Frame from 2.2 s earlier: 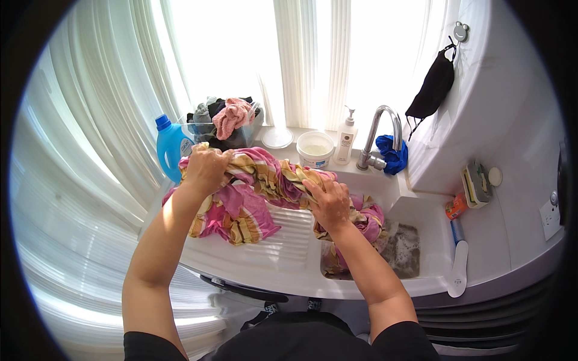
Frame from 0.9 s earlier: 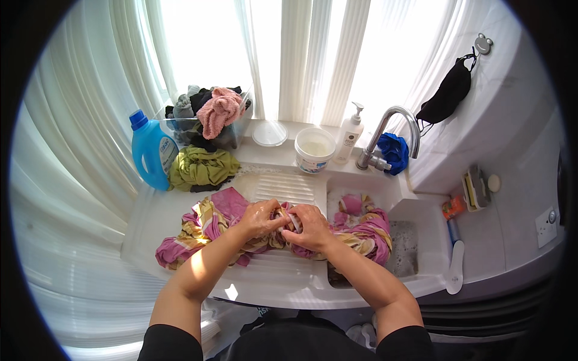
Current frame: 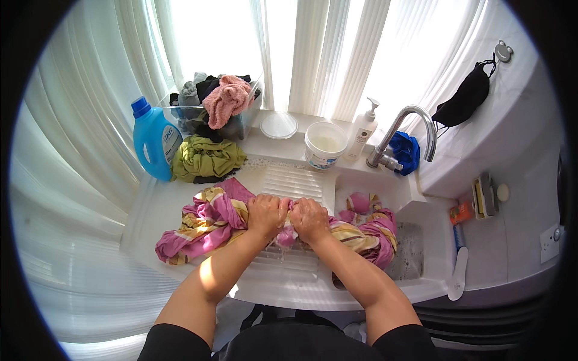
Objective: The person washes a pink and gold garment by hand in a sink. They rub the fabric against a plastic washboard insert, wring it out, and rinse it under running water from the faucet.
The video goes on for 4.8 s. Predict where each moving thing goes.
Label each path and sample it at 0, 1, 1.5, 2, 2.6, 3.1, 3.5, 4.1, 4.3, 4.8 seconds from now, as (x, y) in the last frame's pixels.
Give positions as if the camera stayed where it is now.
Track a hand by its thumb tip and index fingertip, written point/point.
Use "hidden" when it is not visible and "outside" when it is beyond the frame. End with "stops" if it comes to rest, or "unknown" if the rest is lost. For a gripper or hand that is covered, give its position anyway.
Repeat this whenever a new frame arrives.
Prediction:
pink and gold garment: (285, 231) (285, 245) (282, 232) (283, 231) (284, 233) (293, 219) (289, 245) (290, 245) (298, 222) (299, 221)
left hand: (287, 208)/(280, 206) (280, 271)/(268, 259) (295, 258)/(289, 230) (296, 221)/(289, 212) (288, 221)/(284, 211) (298, 194)/(294, 191) (290, 239)/(281, 235) (290, 244)/(284, 243) (302, 194)/(296, 197) (301, 200)/(296, 201)
right hand: (290, 214)/(294, 206) (287, 273)/(294, 255) (290, 263)/(292, 231) (285, 226)/(295, 216) (293, 220)/(302, 212) (303, 201)/(312, 199) (289, 244)/(294, 231) (297, 237)/(302, 237) (312, 191)/(317, 188) (306, 207)/(311, 200)

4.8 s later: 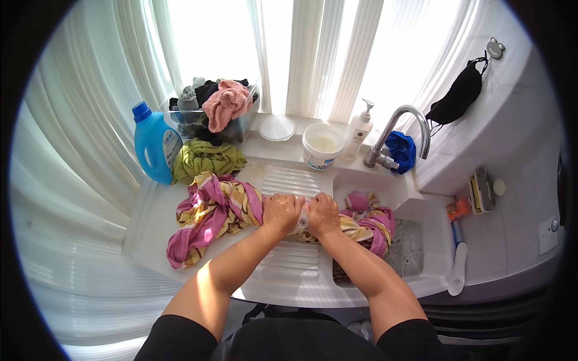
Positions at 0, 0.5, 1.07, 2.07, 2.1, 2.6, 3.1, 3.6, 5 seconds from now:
pink and gold garment: (298, 222) (292, 243) (292, 239) (295, 232) (296, 233) (320, 227) (383, 246) (360, 254) (310, 231)
left hand: (299, 201)/(294, 203) (295, 234)/(286, 232) (301, 240)/(289, 227) (267, 232)/(258, 193) (260, 234)/(251, 192) (285, 227)/(282, 208) (402, 227)/(402, 200) (386, 244)/(385, 237) (264, 208)/(261, 195)
right hand: (304, 208)/(308, 201) (292, 252)/(297, 234) (294, 246)/(297, 228) (340, 238)/(349, 234) (352, 236)/(357, 235) (348, 246)/(354, 218) (421, 246)/(435, 237) (398, 245)/(403, 242) (304, 203)/(323, 184)

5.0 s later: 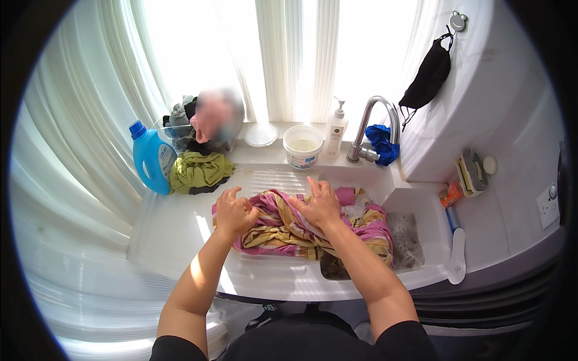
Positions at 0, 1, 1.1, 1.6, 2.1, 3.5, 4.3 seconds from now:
pink and gold garment: (298, 227) (300, 231) (305, 232) (302, 232) (306, 237) (302, 235) (311, 236)
left hand: (252, 209)/(248, 196) (276, 255)/(267, 240) (273, 227)/(266, 225) (275, 253)/(267, 244) (281, 259)/(271, 246) (257, 199)/(261, 196) (274, 248)/(263, 243)
right hand: (289, 201)/(308, 181) (273, 269)/(275, 245) (270, 241)/(275, 227) (272, 267)/(274, 246) (278, 264)/(283, 241) (272, 210)/(278, 201) (284, 256)/(292, 243)

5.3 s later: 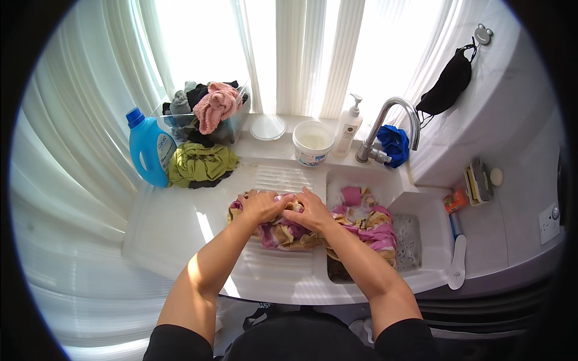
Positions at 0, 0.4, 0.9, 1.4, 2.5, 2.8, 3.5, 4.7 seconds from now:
pink and gold garment: (318, 235) (327, 228) (329, 240) (326, 243) (330, 229) (328, 221) (328, 218) (324, 220)
left hand: (289, 200)/(275, 202) (280, 203)/(274, 199) (286, 237)/(274, 232) (281, 259)/(268, 265) (285, 233)/(281, 210) (282, 202)/(277, 197) (283, 178)/(272, 183) (281, 174)/(274, 175)
right hand: (284, 214)/(291, 201) (288, 205)/(295, 204) (278, 251)/(288, 228) (283, 271)/(296, 262) (285, 246)/(285, 211) (280, 209)/(286, 197) (286, 179)/(291, 178) (292, 180)/(296, 178)

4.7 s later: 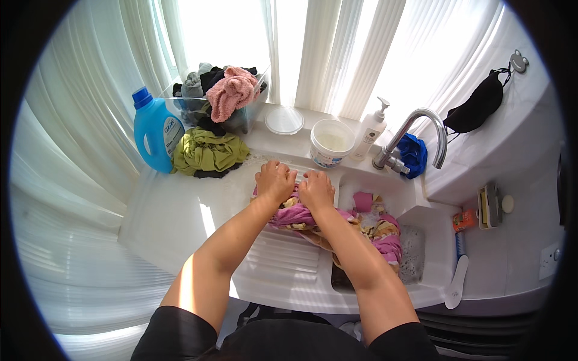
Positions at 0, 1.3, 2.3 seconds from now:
pink and gold garment: (332, 224) (339, 227) (337, 250)
left hand: (293, 170)/(285, 171) (298, 177)/(285, 178) (285, 244)/(278, 246)
right hand: (305, 179)/(309, 176) (297, 198)/(307, 186) (294, 255)/(299, 237)

